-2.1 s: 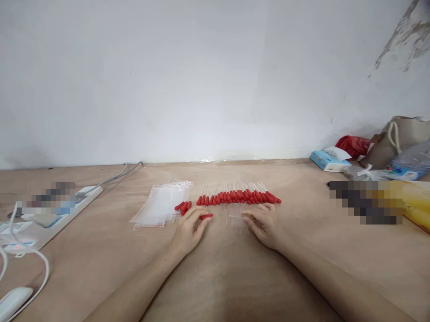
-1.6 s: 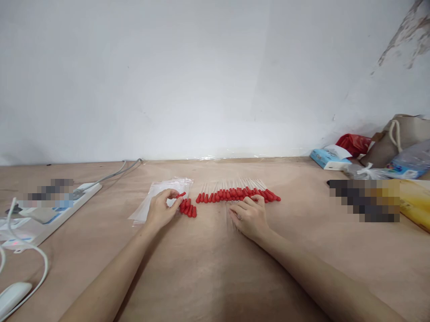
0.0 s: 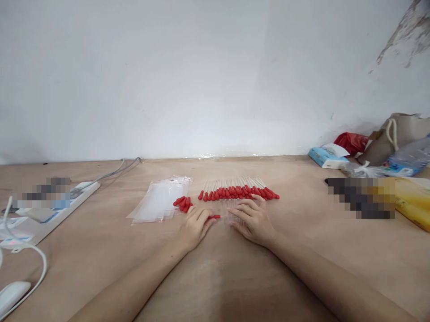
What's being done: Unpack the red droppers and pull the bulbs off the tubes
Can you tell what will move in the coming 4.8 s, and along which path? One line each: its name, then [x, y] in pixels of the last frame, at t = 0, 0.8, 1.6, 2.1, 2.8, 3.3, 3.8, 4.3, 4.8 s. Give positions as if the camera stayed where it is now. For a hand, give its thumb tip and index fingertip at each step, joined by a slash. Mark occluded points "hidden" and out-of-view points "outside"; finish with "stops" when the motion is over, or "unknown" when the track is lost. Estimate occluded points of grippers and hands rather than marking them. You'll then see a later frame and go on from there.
red rubber bulb: [214, 216] [218, 226] [174, 189] [174, 201] hidden hidden hidden hidden hidden
clear dropper tube: [228, 216] [231, 227] [237, 203] [225, 212] hidden hidden hidden hidden hidden
red rubber bulb: [201, 195] [201, 195] [201, 195] [201, 195] [200, 195] [206, 208] [218, 221] [219, 227] [196, 201]
clear dropper tube: [205, 184] [205, 184] [205, 184] [205, 184] [205, 185] [222, 203] [231, 222] [231, 228] [238, 210]
left hand: [214, 219]/[213, 220] [217, 225]/[218, 228] [174, 194]/[177, 185] [174, 197]/[175, 201] [203, 191]/[197, 196] [205, 207]/[202, 210] [217, 224]/[220, 218] [219, 226]/[219, 231] [191, 206]/[197, 199]
right hand: [232, 222]/[229, 210] [233, 226]/[233, 227] [242, 206]/[237, 204] [227, 210]/[227, 212] [237, 209]/[238, 209] [239, 216]/[240, 194] [231, 223]/[228, 221] [233, 227]/[234, 230] [246, 210]/[242, 211]

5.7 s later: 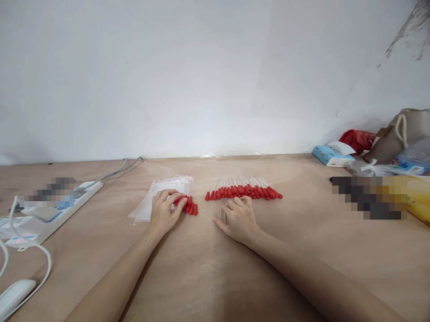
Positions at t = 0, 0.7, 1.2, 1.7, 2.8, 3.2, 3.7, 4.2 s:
red rubber bulb: [208, 196] [203, 194] [219, 217] [221, 222] [167, 190] [179, 194] hidden hidden
clear dropper tube: [211, 185] [207, 183] [233, 215] [233, 221] [231, 207] [222, 212] hidden hidden
left hand: [185, 200]/[185, 197] [202, 198]/[201, 197] [213, 219]/[218, 217] [221, 226]/[224, 218] [169, 194]/[162, 183] [178, 196]/[178, 195] [181, 197]/[180, 191] [210, 197]/[210, 196]
right hand: [216, 218]/[223, 212] [242, 212]/[241, 206] [238, 219]/[231, 209] [237, 222]/[232, 221] [234, 207]/[230, 208] [222, 213]/[224, 214] [215, 226]/[222, 215] [242, 215]/[243, 215]

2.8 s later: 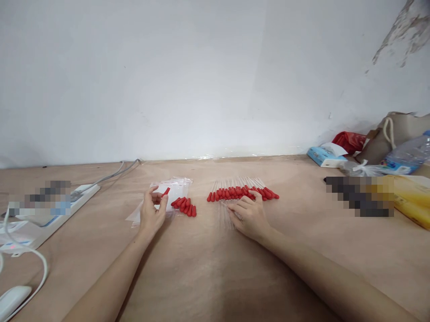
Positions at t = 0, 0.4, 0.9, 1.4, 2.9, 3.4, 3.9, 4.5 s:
red rubber bulb: [165, 192] [177, 196] hidden hidden hidden hidden hidden hidden
clear dropper tube: [229, 207] [220, 213] hidden hidden hidden hidden hidden hidden
red rubber bulb: [209, 197] [209, 197] [209, 197] [209, 197] [218, 231] [199, 203] [172, 200] hidden
clear dropper tube: [214, 186] [214, 186] [214, 186] [213, 186] [230, 231] [234, 204] [219, 210] hidden
left hand: [167, 196]/[161, 186] [176, 198]/[176, 197] [179, 199]/[179, 193] [208, 199]/[208, 198] [218, 229]/[216, 234] [194, 208]/[199, 201] [172, 197]/[171, 197] [184, 199]/[183, 196]
right hand: [232, 208]/[229, 209] [220, 214]/[222, 215] [214, 227]/[220, 216] [240, 216]/[241, 216] [233, 232]/[228, 231] [243, 210]/[236, 205] [216, 214]/[219, 216] [207, 230]/[217, 218]

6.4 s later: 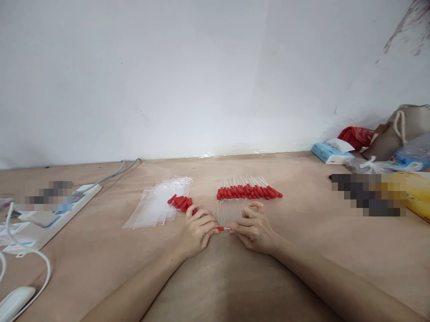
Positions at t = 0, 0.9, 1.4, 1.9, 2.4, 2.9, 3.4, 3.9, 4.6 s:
red rubber bulb: [219, 229] [175, 190] [173, 197] [171, 200] [171, 200] [171, 200] hidden hidden hidden
clear dropper tube: [231, 229] [219, 206] [216, 213] hidden hidden hidden hidden hidden hidden
red rubber bulb: [219, 194] [219, 194] [219, 194] [219, 194] [219, 193] [214, 187] [216, 220] [216, 224] [207, 224]
clear dropper tube: hidden hidden hidden [223, 183] [223, 182] [223, 180] [230, 219] [229, 224] [247, 223]
left hand: [218, 228]/[218, 231] [173, 193]/[171, 186] [174, 193]/[177, 192] [204, 195]/[204, 192] [225, 192]/[225, 191] [219, 187]/[218, 184] [209, 224]/[215, 216] [220, 226]/[220, 224] [210, 225]/[214, 223]
right hand: [233, 230]/[228, 228] [220, 209]/[218, 209] [203, 230]/[213, 219] [229, 218]/[235, 218] [241, 214]/[244, 218] [242, 213]/[243, 215] [236, 220]/[230, 212] [233, 224]/[231, 224] [244, 219]/[238, 219]

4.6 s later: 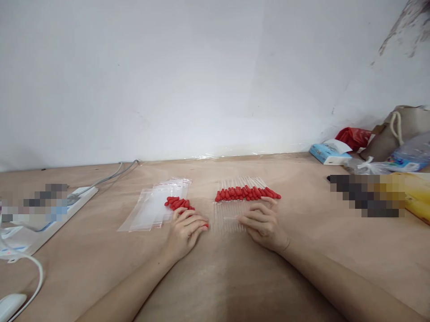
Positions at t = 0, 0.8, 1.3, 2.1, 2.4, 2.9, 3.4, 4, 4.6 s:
red rubber bulb: [205, 226] [178, 195] [170, 199] hidden hidden hidden hidden hidden hidden
clear dropper tube: [245, 225] [212, 213] [211, 216] hidden hidden hidden hidden hidden hidden
red rubber bulb: [218, 197] [218, 197] [218, 197] [218, 195] [209, 197] [218, 219] [217, 224] [208, 225] [171, 183]
clear dropper tube: hidden hidden [222, 186] [222, 184] [219, 186] [232, 218] [229, 224] [240, 224] [222, 206]
left hand: [207, 228]/[212, 226] [178, 197]/[176, 196] [173, 191]/[174, 193] [218, 196]/[215, 199] [207, 203]/[207, 204] [209, 225]/[212, 227] [215, 226]/[219, 223] [203, 225]/[208, 227] [171, 187]/[169, 180]
right hand: [242, 221]/[236, 221] [208, 219]/[211, 219] [201, 228]/[210, 223] [240, 212]/[237, 214] [242, 213]/[237, 203] [234, 218]/[229, 212] [231, 223]/[229, 223] [242, 221]/[236, 222] [226, 208]/[222, 208]

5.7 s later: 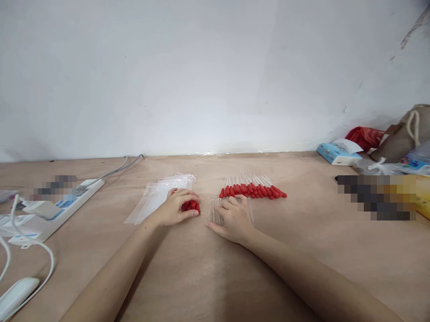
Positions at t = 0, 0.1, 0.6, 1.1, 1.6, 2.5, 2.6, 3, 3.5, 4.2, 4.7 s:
red rubber bulb: [222, 193] [222, 193] [222, 191] [213, 187] [213, 216] [218, 230] [213, 227] [174, 184] [175, 194] hidden hidden
clear dropper tube: [226, 182] [226, 182] [227, 181] [221, 180] [228, 214] [230, 230] [232, 229] [236, 205] [217, 212] hidden hidden
left hand: [197, 213]/[200, 203] [198, 213]/[201, 202] [223, 196]/[219, 196] [211, 189]/[210, 191] [206, 222]/[209, 221] [213, 227]/[215, 232] [210, 226]/[213, 229] [173, 189]/[175, 181] [177, 190]/[176, 190] [218, 198]/[215, 195] [226, 191]/[228, 190]
right hand: [208, 225]/[216, 213] [211, 221]/[218, 211] [243, 214]/[244, 212] [244, 213]/[244, 213] [233, 222]/[228, 211] [235, 232]/[229, 229] [240, 229]/[234, 227] [241, 208]/[235, 205] [219, 208]/[220, 209] [228, 215]/[232, 213] [251, 209]/[250, 209]

